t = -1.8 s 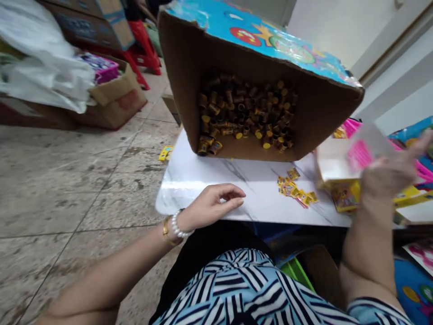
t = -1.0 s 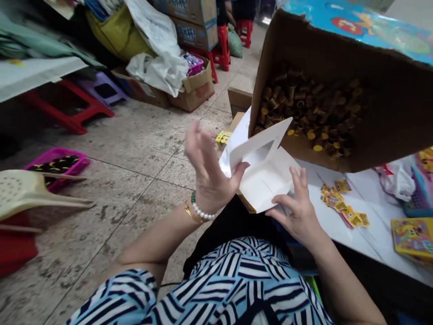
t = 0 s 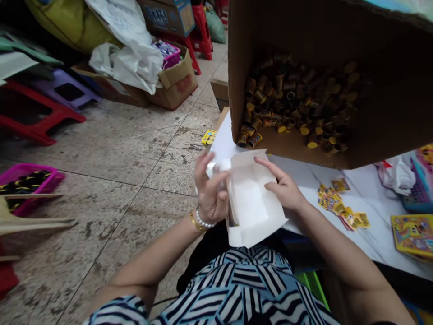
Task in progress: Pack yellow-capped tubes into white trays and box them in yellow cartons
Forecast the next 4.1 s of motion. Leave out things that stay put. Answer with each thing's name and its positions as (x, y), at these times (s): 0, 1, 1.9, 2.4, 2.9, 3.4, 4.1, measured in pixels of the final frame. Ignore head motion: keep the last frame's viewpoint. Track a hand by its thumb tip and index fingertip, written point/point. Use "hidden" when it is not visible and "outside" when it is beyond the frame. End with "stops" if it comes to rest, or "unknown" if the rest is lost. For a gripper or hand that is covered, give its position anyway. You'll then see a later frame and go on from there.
white and yellow windowed carton: (254, 197) (239, 169) (250, 166) (241, 174) (240, 177) (241, 175) (240, 173)
yellow-capped tube: hidden (261, 131) (247, 141) (225, 147) (224, 146) (227, 145) (224, 144)
yellow-capped tube: hidden hidden hidden (250, 146) (237, 160) (234, 154) (231, 152)
left hand: (251, 192)/(250, 186) (233, 187)/(214, 180) (245, 165)/(229, 163) (236, 191)/(212, 184) (242, 190)/(217, 183) (231, 193)/(209, 182) (240, 201)/(209, 181)
right hand: (266, 187)/(257, 160) (262, 135)/(251, 122) (270, 123)/(271, 114) (250, 151)/(234, 138) (238, 167)/(238, 158) (254, 140)/(254, 132) (237, 148)/(240, 148)

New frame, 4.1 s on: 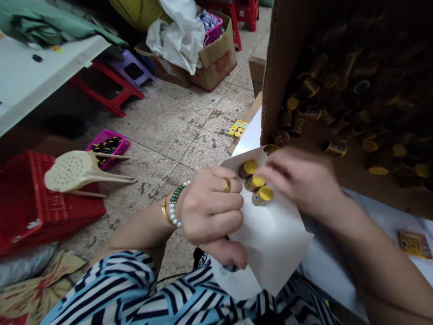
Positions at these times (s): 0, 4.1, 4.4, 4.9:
white and yellow windowed carton: (262, 221) (250, 228) (249, 226) (245, 227)
yellow-capped tube: (248, 169) (240, 176) (239, 174) (236, 175)
yellow-capped tube: (256, 182) (244, 191) (243, 188) (241, 189)
yellow-capped tube: (262, 195) (250, 205) (248, 201) (245, 203)
left hand: (253, 281)/(218, 222) (243, 273)/(208, 229) (237, 267)/(206, 225) (237, 274)/(206, 225)
right hand: (264, 169)/(269, 166) (337, 119)/(312, 97) (304, 155)/(310, 148) (320, 157)/(328, 163)

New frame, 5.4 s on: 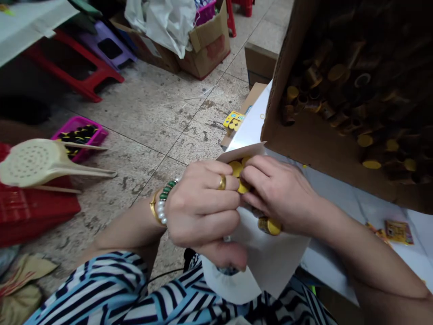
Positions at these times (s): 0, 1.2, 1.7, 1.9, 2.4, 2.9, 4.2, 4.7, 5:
white and yellow windowed carton: (257, 226) (258, 228) (255, 227) (252, 224) (251, 217) (247, 216) (245, 218) (255, 219) (256, 223)
yellow-capped tube: (246, 162) (252, 172) (248, 170) (247, 166) (243, 164) (243, 164) (244, 162) (253, 161) (247, 167)
yellow-capped tube: hidden (259, 188) (254, 184) (253, 182) (250, 178) (250, 177) (250, 176) (261, 176) (255, 181)
yellow-capped tube: hidden (262, 204) (255, 202) (255, 199) (257, 193) hidden hidden (269, 191) (262, 197)
yellow-capped tube: hidden (269, 220) (264, 218) (263, 215) (259, 210) hidden hidden (278, 207) (269, 212)
yellow-capped tube: (270, 226) (275, 238) (272, 234) (269, 231) (265, 226) hidden hidden (285, 225) (275, 230)
yellow-capped tube: (244, 185) (247, 191) (243, 188) (241, 186) (238, 182) (238, 182) (237, 179) (247, 180) (242, 186)
yellow-capped tube: hidden (312, 135) (273, 201) (247, 198) (243, 199) (242, 197) (243, 195) (254, 196) (248, 203)
yellow-capped tube: hidden hidden hidden hidden (316, 150) (246, 228) (243, 212) (261, 214) (254, 220)
yellow-capped tube: hidden hidden hidden hidden hidden hidden (253, 234) (269, 234) (260, 240)
yellow-capped tube: hidden hidden hidden hidden hidden hidden hidden (323, 131) (290, 170)
left hand: (255, 264)/(212, 219) (259, 256)/(222, 221) (249, 262)/(215, 219) (251, 258)/(215, 221) (244, 257)/(211, 215) (241, 257)/(207, 217) (237, 258)/(208, 216) (256, 252)/(222, 216) (246, 276)/(214, 214)
right hand: (241, 192)/(248, 186) (313, 140)/(311, 129) (283, 207)/(270, 196) (250, 206)/(250, 192) (314, 157)/(308, 146) (260, 233)/(263, 241) (257, 232)/(257, 238) (314, 134)/(314, 125) (298, 178)/(271, 140)

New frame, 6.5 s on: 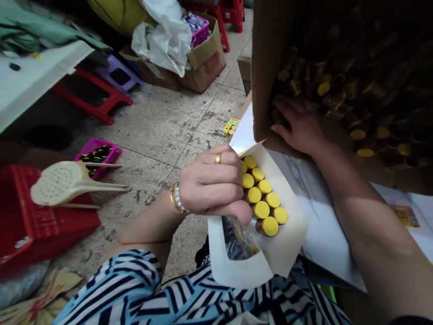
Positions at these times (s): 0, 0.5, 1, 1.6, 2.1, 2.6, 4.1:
white and yellow windowed carton: (257, 215) (274, 209) (272, 213) (255, 214) (244, 197) (240, 198) (238, 198)
yellow-capped tube: (249, 162) (266, 165) (259, 168) (248, 166) (235, 157) (232, 158) (229, 159)
yellow-capped tube: (257, 174) (274, 177) (267, 179) (256, 179) (244, 169) (240, 169) (237, 170)
yellow-capped tube: (265, 187) (282, 190) (276, 192) (262, 192) (251, 180) hidden (244, 182)
yellow-capped tube: (273, 200) (291, 203) (284, 205) (269, 205) (258, 193) hidden (250, 193)
yellow-capped tube: (279, 215) (299, 218) (293, 219) (274, 220) (265, 206) hidden (255, 206)
yellow-capped tube: hidden (255, 169) (247, 174) (237, 171) (224, 162) (221, 163) (217, 163)
yellow-capped tube: (248, 181) (262, 183) (256, 186) (243, 184) (232, 174) (229, 175) (225, 175)
yellow-capped tube: (254, 195) (270, 197) (263, 201) (250, 198) (239, 186) hidden (233, 188)
yellow-capped tube: (261, 209) (278, 212) (272, 215) (255, 213) (246, 201) hidden (239, 201)
yellow-capped tube: (269, 226) (288, 228) (281, 231) (261, 228) (253, 215) hidden (244, 215)
yellow-capped tube: hidden hidden (242, 187) (228, 182) (217, 173) (215, 174) (213, 175)
yellow-capped tube: hidden (273, 124) (283, 141) (237, 197) (226, 187) (224, 187) (221, 188)
yellow-capped tube: hidden hidden (301, 167) (301, 167) (294, 172) (241, 205) (225, 202)
left hand: (255, 227)/(233, 200) (254, 221)/(242, 189) (245, 224)/(230, 204) (235, 215)/(220, 199) (213, 203)/(209, 183) (215, 208)/(209, 185) (217, 213)/(206, 187)
right hand: (274, 125)/(273, 105) (279, 125)/(281, 128) (286, 145)/(280, 130) (287, 180)/(284, 166) (290, 176)/(296, 166) (248, 215)/(246, 207) (287, 149)/(283, 139)

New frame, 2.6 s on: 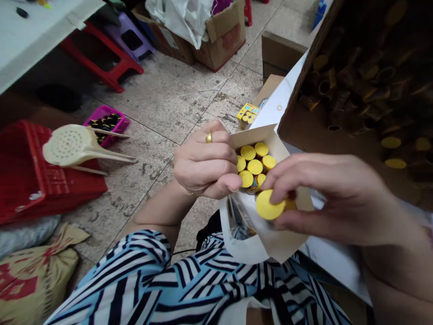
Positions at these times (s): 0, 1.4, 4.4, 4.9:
white and yellow windowed carton: (264, 194) (262, 194) (275, 217) (281, 205)
yellow-capped tube: hidden (282, 206) (279, 232) (300, 218)
yellow-capped tube: hidden (267, 213) (263, 241) (284, 227)
yellow-capped tube: (272, 204) (248, 196) hidden hidden
left hand: (240, 202)/(229, 174) (240, 207)/(226, 176) (245, 240)/(239, 196) unknown
right hand: (278, 217)/(278, 208) (312, 147)/(308, 135) (259, 194)/(237, 183) (262, 183)/(244, 173)

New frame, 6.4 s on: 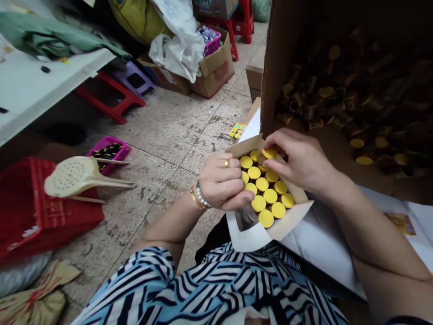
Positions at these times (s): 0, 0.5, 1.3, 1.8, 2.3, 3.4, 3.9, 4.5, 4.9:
white and yellow windowed carton: (265, 194) (265, 190) (267, 191) (253, 198) (238, 200) (256, 196) (252, 197) stops
yellow-capped tube: (272, 175) (271, 172) hidden hidden (248, 179) (272, 186) hidden hidden hidden
yellow-capped tube: (280, 187) (280, 183) (281, 178) (264, 184) (256, 193) (279, 199) hidden hidden hidden
yellow-capped tube: (288, 200) (287, 195) (289, 190) (271, 197) (263, 208) hidden hidden hidden hidden
yellow-capped tube: (270, 196) (270, 191) (273, 188) (261, 194) (246, 201) hidden hidden hidden hidden
yellow-capped tube: (278, 210) (278, 205) (281, 200) (264, 208) (254, 217) hidden hidden hidden hidden
yellow-capped tube: (267, 155) (261, 149) (260, 145) (246, 147) (236, 152) (250, 149) (249, 146) (249, 147) (244, 148)
yellow-capped tube: hidden hidden (274, 156) (256, 158) (246, 161) (256, 162) (252, 157) (258, 156) (254, 157)
yellow-capped tube: hidden hidden hidden hidden hidden (299, 136) (274, 178) (277, 178) (273, 178)
left hand: (252, 194)/(235, 191) (252, 194)/(238, 191) (261, 193)/(242, 192) (261, 199)/(237, 196) (236, 179)/(215, 188) (248, 184)/(225, 191) (257, 179)/(235, 185) (252, 182)/(231, 188) (249, 183)/(226, 191)
right hand: (268, 160)/(267, 153) (301, 125)/(298, 120) (270, 160)/(273, 143) (328, 130)/(329, 129) (329, 130)/(323, 125) (302, 139)/(304, 131) (272, 170)/(271, 168) (345, 108)/(346, 98) unknown

